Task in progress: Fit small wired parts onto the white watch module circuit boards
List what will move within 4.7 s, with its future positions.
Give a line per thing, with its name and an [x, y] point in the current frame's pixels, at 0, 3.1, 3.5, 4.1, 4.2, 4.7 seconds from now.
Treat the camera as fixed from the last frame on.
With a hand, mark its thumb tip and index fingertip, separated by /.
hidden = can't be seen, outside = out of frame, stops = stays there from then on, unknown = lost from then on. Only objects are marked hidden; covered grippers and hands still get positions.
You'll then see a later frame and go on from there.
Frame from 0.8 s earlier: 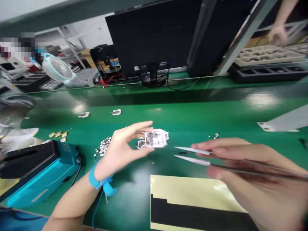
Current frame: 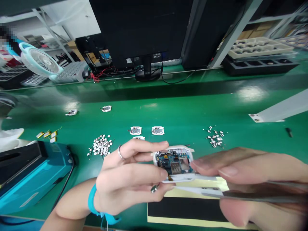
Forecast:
white-tipped metal tweezers: [226, 189] hidden hidden [224, 127] [222, 125] [222, 123]
white watch module: [174, 164] hidden hidden [141, 108] [134, 105] [123, 107]

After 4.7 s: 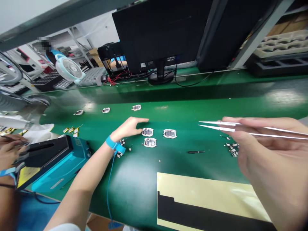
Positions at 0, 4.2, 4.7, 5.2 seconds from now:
white-tipped metal tweezers: [248, 128] hidden hidden [235, 186]
white watch module: [148, 132] [196, 187] [196, 189] [190, 162]
left hand: [143, 129]/[149, 120] [191, 214]/[192, 192] [188, 215]/[187, 195] [191, 171]/[185, 161]

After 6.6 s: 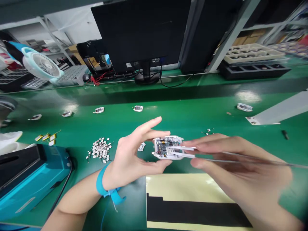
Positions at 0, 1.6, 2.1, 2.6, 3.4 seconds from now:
white-tipped metal tweezers: [221, 156] hidden hidden hidden [215, 123]
white watch module: [168, 148] [169, 166] [168, 167] [169, 164] [155, 109]
left hand: [168, 162]/[162, 120] [186, 189]/[166, 175] [184, 188]/[167, 172] [176, 179]/[167, 168] [139, 146]/[146, 124]

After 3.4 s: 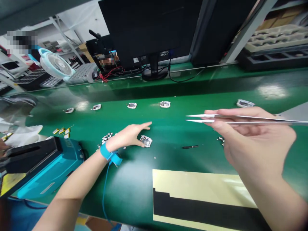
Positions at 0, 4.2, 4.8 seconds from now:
white-tipped metal tweezers: [236, 119] [265, 154] [270, 157]
white watch module: [146, 141] [171, 102] [172, 100]
white watch module: [245, 103] [245, 103] [248, 95]
left hand: [147, 141]/[154, 120] [171, 102]/[170, 101] [225, 103]/[225, 99]
right hand: [209, 119]/[218, 114] [287, 161]/[282, 169] [193, 144]/[192, 146]

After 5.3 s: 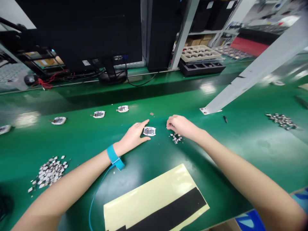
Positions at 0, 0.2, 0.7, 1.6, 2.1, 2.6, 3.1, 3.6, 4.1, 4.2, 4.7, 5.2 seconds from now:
white watch module: [150, 132] [148, 132] [145, 132] [144, 145] [143, 150] [144, 149] [143, 148] [142, 146] stops
left hand: [148, 138]/[149, 122] [147, 138]/[146, 129] [138, 135]/[139, 129] [142, 158]/[147, 153] [138, 148]/[142, 146] [140, 152]/[144, 151] [141, 148]/[144, 148] [138, 146]/[141, 146] [139, 148]/[141, 148] stops
right hand: [168, 127]/[169, 130] [157, 127]/[159, 129] [144, 128]/[145, 129] [150, 145]/[151, 148] [145, 159]/[140, 146] [142, 158]/[140, 144] [157, 192]/[150, 177] [147, 178]/[146, 164] [143, 152]/[140, 143] stops

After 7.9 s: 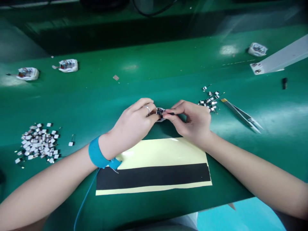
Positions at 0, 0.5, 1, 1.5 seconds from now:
white watch module: [160, 114] [162, 113] [162, 123] [163, 125]
left hand: [157, 120]/[154, 120] [158, 119]/[171, 88] [164, 131]/[170, 94] [166, 133]/[166, 96]
right hand: [163, 116]/[169, 120] [166, 115]/[167, 113] [169, 119]/[167, 120] [176, 118]/[162, 117]

